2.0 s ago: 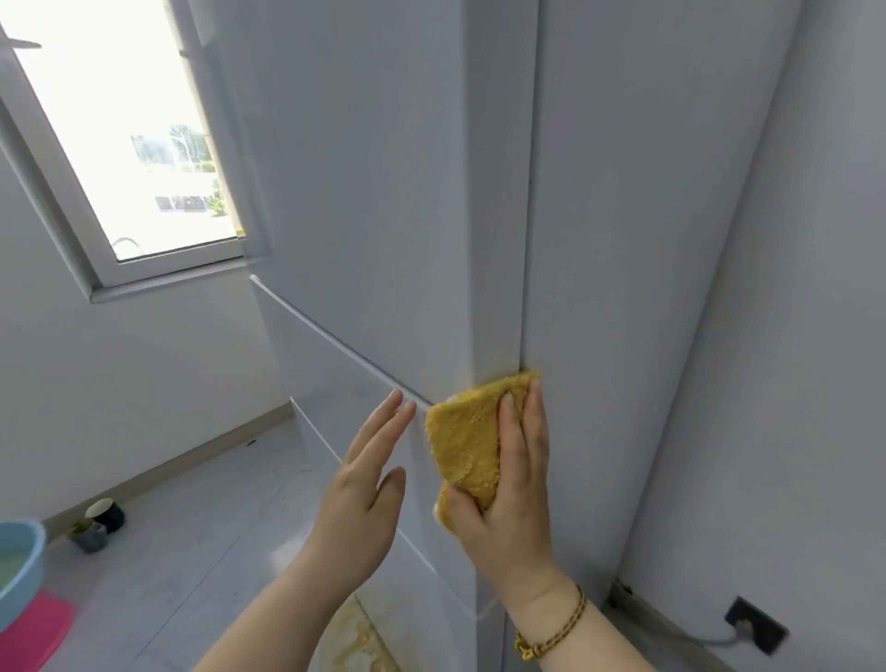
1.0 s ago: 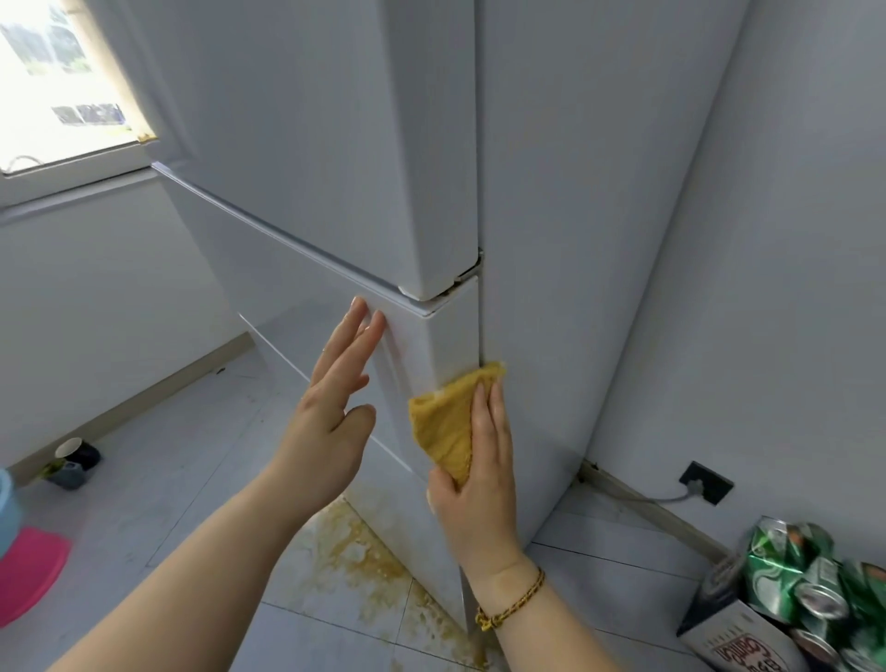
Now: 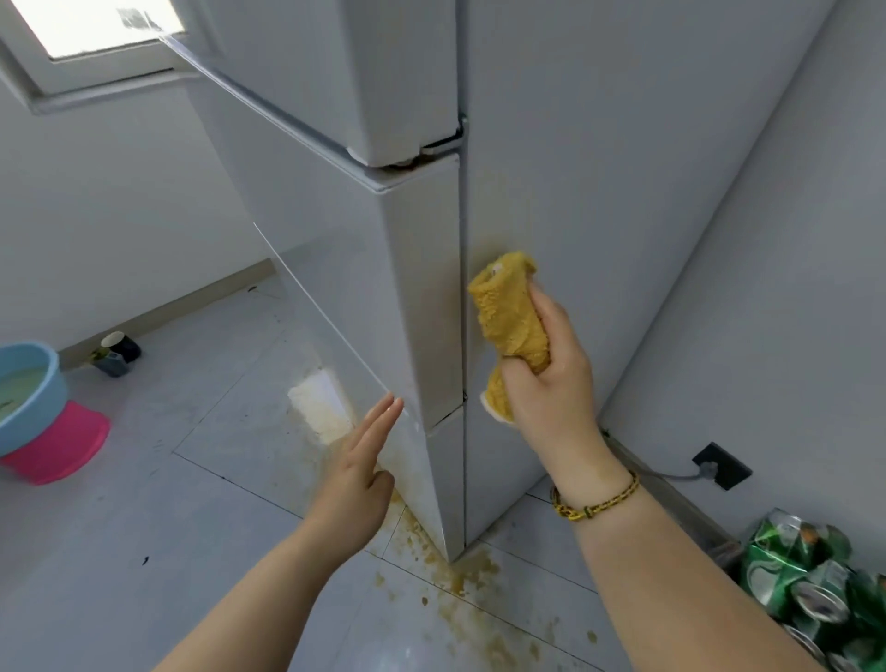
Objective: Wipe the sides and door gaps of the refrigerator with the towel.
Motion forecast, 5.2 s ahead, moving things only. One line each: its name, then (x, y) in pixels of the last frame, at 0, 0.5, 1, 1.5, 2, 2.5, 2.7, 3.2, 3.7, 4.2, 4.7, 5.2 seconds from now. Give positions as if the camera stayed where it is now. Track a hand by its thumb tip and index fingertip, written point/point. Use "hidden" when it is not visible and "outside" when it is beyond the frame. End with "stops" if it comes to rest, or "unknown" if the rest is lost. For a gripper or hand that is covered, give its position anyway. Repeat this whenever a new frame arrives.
yellow towel: (509, 326) (463, 449) (470, 451) (459, 459) (431, 444) (441, 514) (437, 495) (457, 567) (446, 558) (435, 547) (212, 568) outside
left hand: (375, 462)/(405, 392) (405, 497)/(415, 451) (421, 487)/(421, 463) (413, 494)/(419, 467) (413, 489)/(420, 470) (412, 496)/(419, 473) (409, 504)/(418, 479) (425, 544)/(430, 510) (421, 546)/(425, 502) (391, 524)/(411, 500) (165, 491)/(216, 487) outside
right hand: (505, 347)/(514, 264) (475, 460)/(458, 420) (467, 459)/(470, 434) (468, 472)/(462, 438) (436, 464)/(438, 425) (442, 522)/(445, 500) (437, 499)/(447, 483) (459, 538)/(458, 543) (445, 555)/(451, 525) (442, 553)/(423, 522) (204, 529)/(212, 517) outside

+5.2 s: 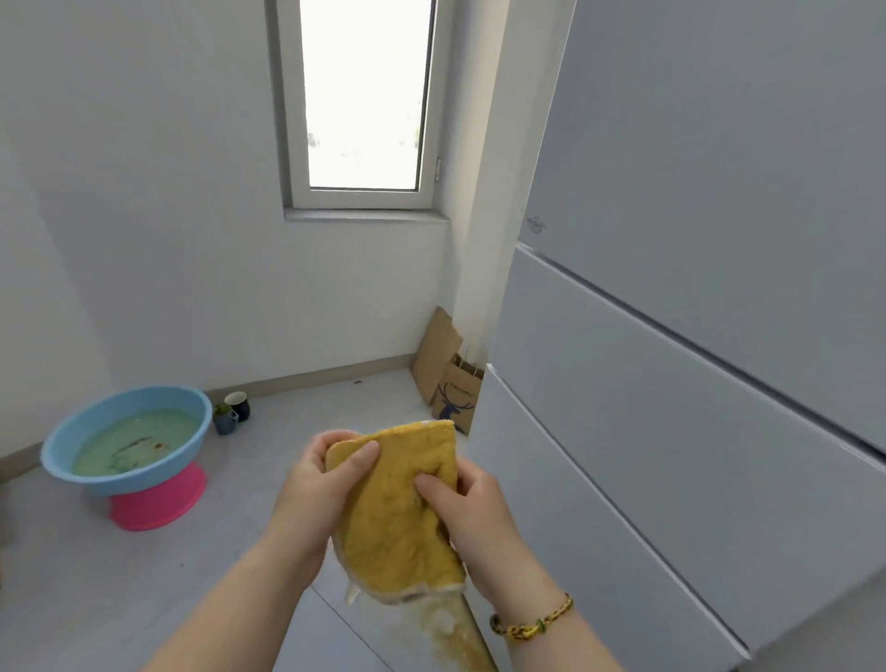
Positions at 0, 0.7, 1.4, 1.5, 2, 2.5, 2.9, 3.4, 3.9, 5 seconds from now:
yellow towel: (395, 510) (345, 222) (455, 196) (470, 195) (526, 156) (566, 47) outside outside outside outside
left hand: (380, 439)/(372, 433) (347, 220)/(351, 219) (466, 179)/(465, 178) (486, 177)/(482, 174) (545, 132)/(538, 131) outside/(570, 11) outside outside outside outside
right hand: (412, 476)/(405, 477) (336, 226)/(341, 216) (488, 172)/(493, 169) (514, 156)/(526, 155) (544, 109)/(561, 85) (574, 22)/outside (579, 29)/outside (582, 52)/outside (563, 44)/outside (559, 38)/outside

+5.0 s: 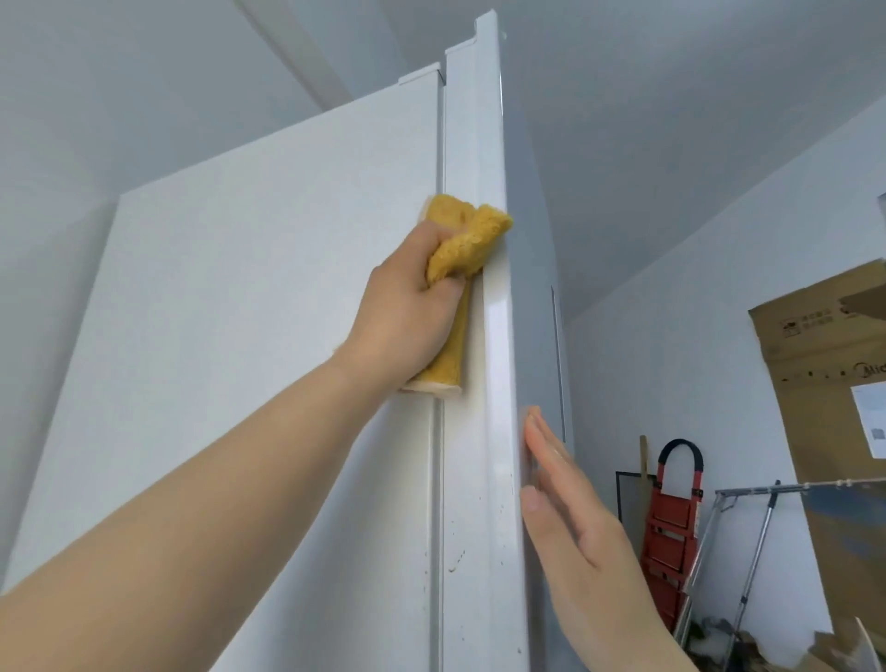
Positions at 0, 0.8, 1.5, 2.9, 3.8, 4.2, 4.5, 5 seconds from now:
yellow towel: (454, 284) (473, 286) (472, 671) outside outside outside outside outside
left hand: (453, 262)/(474, 256) (465, 303)/(489, 246) outside/(503, 602) outside/(497, 671) outside outside outside outside
right hand: (509, 495)/(520, 414) (519, 534)/(519, 414) (553, 504)/(524, 419) (545, 621)/(532, 548) (528, 645)/(523, 547) (544, 644)/(529, 549) (539, 646)/(526, 550) (535, 657)/(527, 558)

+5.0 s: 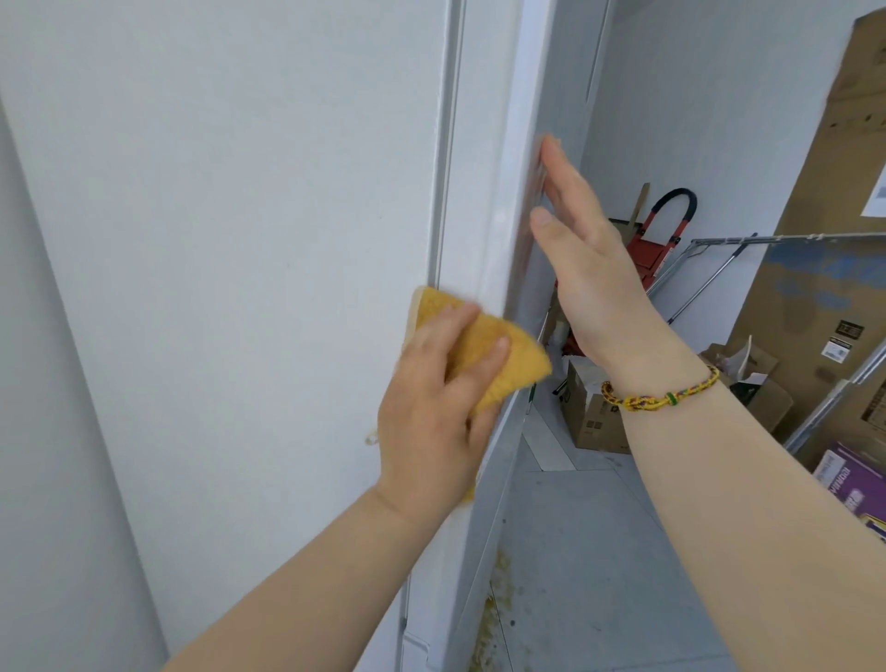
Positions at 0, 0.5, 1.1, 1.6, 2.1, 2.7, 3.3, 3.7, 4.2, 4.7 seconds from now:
yellow towel: (473, 367) (425, 495) (438, 451) (470, 458) (392, 564) (424, 609) (436, 560) (409, 608) (427, 566) (429, 579)
left hand: (494, 359)/(498, 329) (440, 453)/(446, 423) (451, 387)/(461, 369) (483, 414)/(493, 378) (366, 482)/(374, 465) (433, 527)/(451, 525) (433, 487)/(444, 482) (412, 502)/(424, 518) (436, 507)/(445, 494) (437, 514)/(442, 511)
right hand: (525, 213)/(534, 146) (508, 348)/(522, 282) (501, 354)/(511, 286) (578, 324)/(511, 289) (480, 442)/(492, 382) (477, 444)/(493, 388) (475, 445)/(491, 389) (477, 444)/(493, 388) (462, 503)/(482, 444) (456, 502)/(481, 443)

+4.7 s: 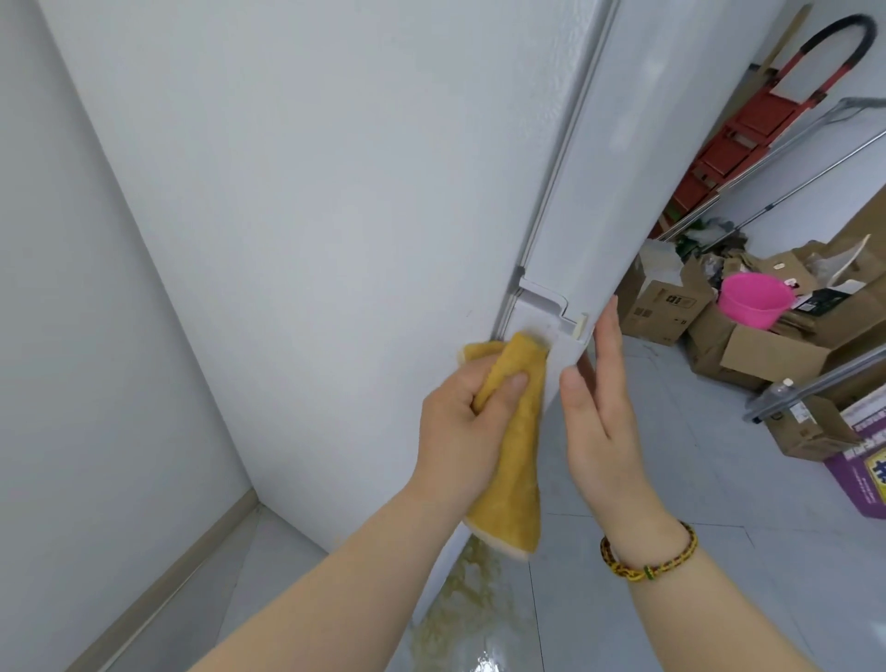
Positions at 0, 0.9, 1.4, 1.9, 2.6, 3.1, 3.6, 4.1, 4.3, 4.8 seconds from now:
yellow towel: (509, 436) (452, 550) (454, 516) (483, 346) (451, 399) (476, 420) (513, 441) (480, 449) (482, 418) (437, 528)
left hand: (524, 370)/(538, 367) (423, 494)/(441, 507) (479, 521)/(482, 497) (482, 335)/(518, 309) (451, 383)/(468, 348) (488, 402)/(501, 372) (536, 427)/(571, 396) (501, 429)/(522, 394) (490, 403)/(516, 356) (424, 492)/(444, 515)
right hand: (567, 359)/(601, 293) (524, 497)/(524, 437) (487, 505)/(517, 465) (483, 495)/(512, 472) (480, 493)/(512, 478) (498, 528)/(516, 487) (527, 544)/(515, 469) (535, 562)/(528, 466) (524, 547)/(533, 469) (484, 519)/(506, 480)

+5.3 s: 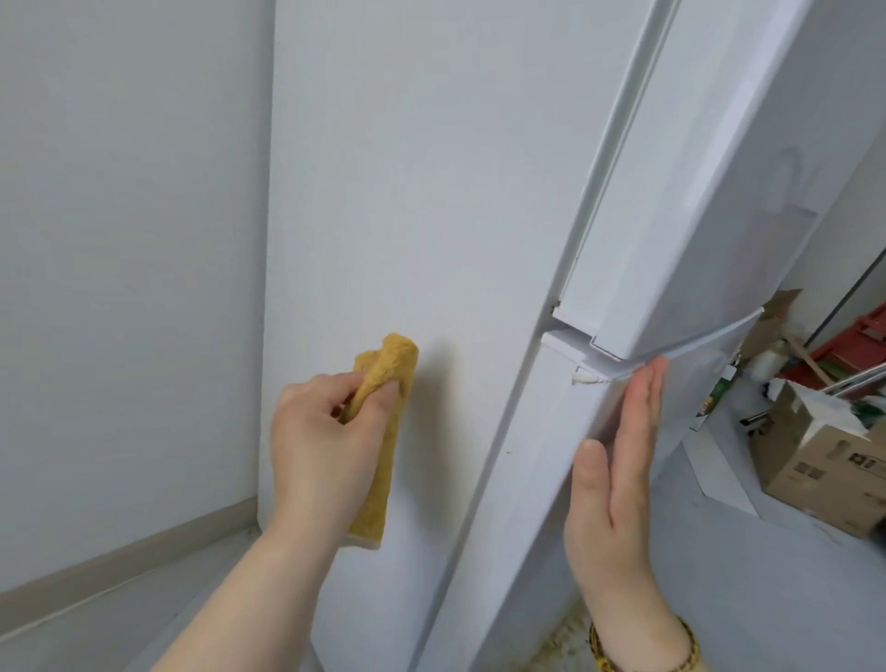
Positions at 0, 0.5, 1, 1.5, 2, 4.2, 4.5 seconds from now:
yellow towel: (381, 430) (474, 505) (489, 485) (516, 518) (457, 664) outside outside
left hand: (389, 372)/(395, 387) (526, 547)/(531, 525) (526, 502)/(531, 482) (535, 513)/(546, 473) (471, 639)/(475, 589) outside outside
right hand: (594, 430)/(640, 355) (587, 435)/(631, 363) (588, 439)/(636, 370) (556, 517)/(596, 462) (539, 536)/(583, 472) (597, 570)/(645, 522) (470, 634)/(512, 592)

